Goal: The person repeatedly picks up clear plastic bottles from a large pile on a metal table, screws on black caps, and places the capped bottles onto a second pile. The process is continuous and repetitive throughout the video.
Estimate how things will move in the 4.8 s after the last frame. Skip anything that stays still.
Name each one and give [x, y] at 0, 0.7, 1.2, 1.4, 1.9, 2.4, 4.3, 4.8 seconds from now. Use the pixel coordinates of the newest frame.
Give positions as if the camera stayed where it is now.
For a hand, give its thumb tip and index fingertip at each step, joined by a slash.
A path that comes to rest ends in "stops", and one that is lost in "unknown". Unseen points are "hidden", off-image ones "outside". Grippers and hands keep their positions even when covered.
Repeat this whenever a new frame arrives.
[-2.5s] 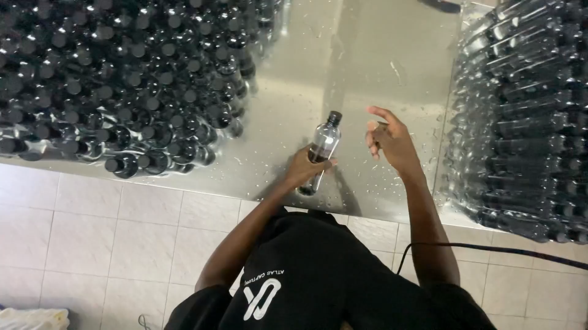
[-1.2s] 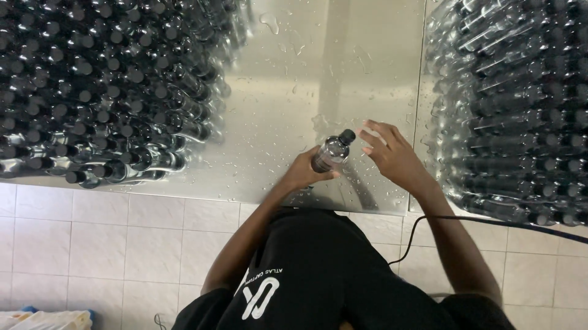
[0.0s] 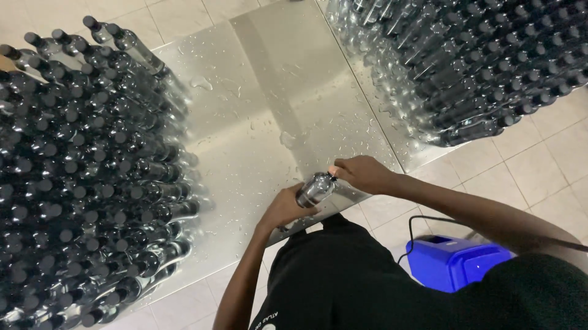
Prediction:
clear plastic bottle with black cap: [311, 194] [329, 177] [352, 119] [367, 100] [383, 14] hidden hidden hidden
left hand: [323, 215]/[308, 190] [341, 188]/[330, 175] [354, 133]/[349, 114] [370, 120]/[354, 93] [324, 186]/[313, 176] [290, 204]/[277, 193] unknown
right hand: [332, 171]/[340, 174] [357, 154]/[361, 166] [380, 97]/[378, 100] [378, 82]/[379, 79] [385, 1]/outside [397, 0]/outside [176, 142]/[161, 134] [178, 140]/[175, 126]

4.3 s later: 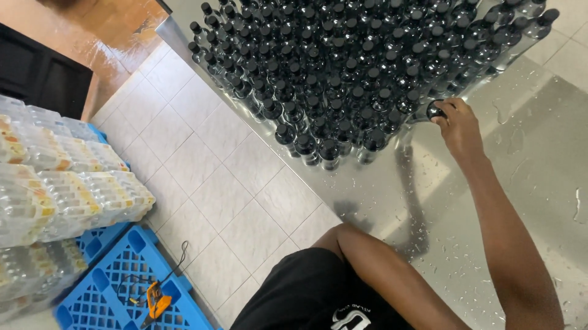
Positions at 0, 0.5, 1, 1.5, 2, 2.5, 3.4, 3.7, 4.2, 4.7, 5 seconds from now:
clear plastic bottle with black cap: [424, 113] [432, 119] [475, 210] [440, 240] [453, 245] [481, 270] [466, 277] [470, 298] [486, 280] outside outside
right hand: [435, 119]/[437, 103] [442, 121]/[452, 111] [497, 205]/[523, 171] [553, 285]/[559, 281] [530, 276]/[525, 265] [522, 291]/[532, 274] [514, 304]/[509, 305] outside/[512, 316] [526, 308]/[526, 329] outside outside

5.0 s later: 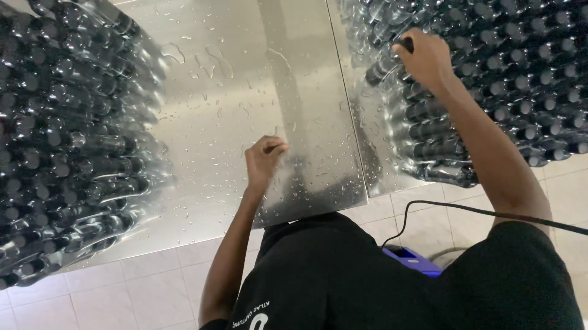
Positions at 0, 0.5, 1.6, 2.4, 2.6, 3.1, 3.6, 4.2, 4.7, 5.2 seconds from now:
clear plastic bottle with black cap: [387, 63] [409, 32] hidden hidden hidden hidden hidden hidden hidden hidden
clear plastic bottle with black cap: hidden hidden hidden [243, 165] [246, 168] [251, 171] [266, 189] [280, 188] [277, 218] [306, 174]
left hand: [288, 146]/[284, 140] [240, 190]/[238, 182] [194, 212]/[190, 202] [253, 168]/[247, 158] [258, 168]/[254, 159] [266, 173]/[259, 165] [274, 208]/[272, 186] [287, 206]/[283, 178] [275, 240]/[284, 235] [314, 188]/[316, 167]
right hand: [396, 44]/[404, 44] [421, 22]/[423, 13] unknown

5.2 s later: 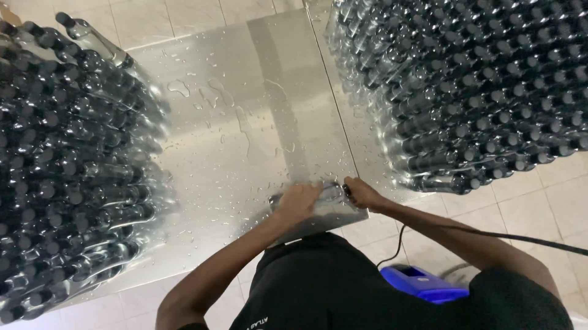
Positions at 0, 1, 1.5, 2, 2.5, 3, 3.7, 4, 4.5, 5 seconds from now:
clear plastic bottle with black cap: [311, 196] [388, 93] hidden hidden hidden hidden hidden hidden hidden hidden
clear plastic bottle with black cap: hidden hidden hidden [131, 213] [134, 208] [203, 202] [254, 199] [257, 200] [254, 198] [263, 206]
left hand: [320, 210]/[320, 189] [283, 205]/[268, 183] [252, 230]/[238, 211] [221, 229]/[203, 216] [192, 241]/[163, 234] [212, 219]/[193, 199] [257, 201]/[257, 197] [263, 201]/[261, 198] [261, 217]/[250, 201] [264, 232]/[254, 207]
right hand: [341, 184]/[350, 198] [389, 81]/[403, 79] [383, 87]/[403, 53] [229, 161]/[230, 155] [103, 230]/[98, 207] [157, 209]/[160, 193] [300, 184]/[301, 184] [295, 182]/[294, 178] [246, 182]/[247, 163] [270, 200]/[266, 179]

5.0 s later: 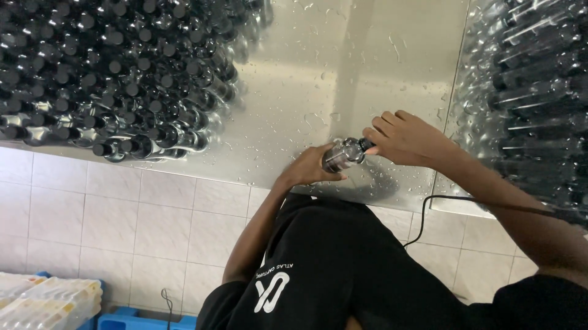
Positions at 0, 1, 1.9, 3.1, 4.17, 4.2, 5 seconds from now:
clear plastic bottle with black cap: [338, 157] [306, 149] [338, 167] [403, 164] hidden hidden hidden
left hand: [345, 180]/[341, 154] [319, 163]/[311, 156] [349, 188]/[347, 173] [413, 165]/[422, 153] [344, 159]/[334, 129] [321, 157]/[325, 125] [262, 169]/[248, 153]
right hand: [367, 153]/[370, 132] [369, 138]/[376, 138] [374, 166]/[380, 150] [463, 160]/[451, 169] [535, 108]/[571, 86] [534, 106]/[556, 88] [197, 81]/[197, 59]

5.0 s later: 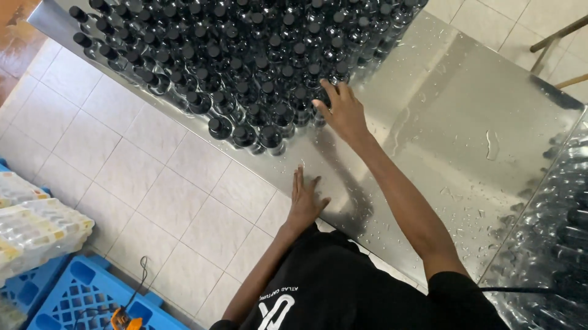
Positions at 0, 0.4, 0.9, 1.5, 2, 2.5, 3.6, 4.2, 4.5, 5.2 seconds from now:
clear plastic bottle with black cap: [320, 103] [339, 143] [388, 193] [391, 196] [414, 209] [418, 217] [413, 229] [433, 244] [457, 246] [576, 277]
left hand: [329, 199]/[320, 177] [345, 173]/[325, 134] [397, 204]/[389, 207] [403, 209]/[395, 207] [406, 233]/[402, 214] [404, 228]/[408, 207] [407, 245]/[405, 220] [427, 254]/[422, 239] [471, 247]/[475, 246] [466, 261]/[483, 236]
right hand: [319, 101]/[326, 82] [346, 136]/[354, 128] [451, 186]/[451, 185] [443, 214]/[440, 209] [459, 204]/[453, 196] [465, 222]/[453, 221] [452, 237]/[444, 246] [460, 251]/[456, 267] [456, 275]/[465, 294] outside

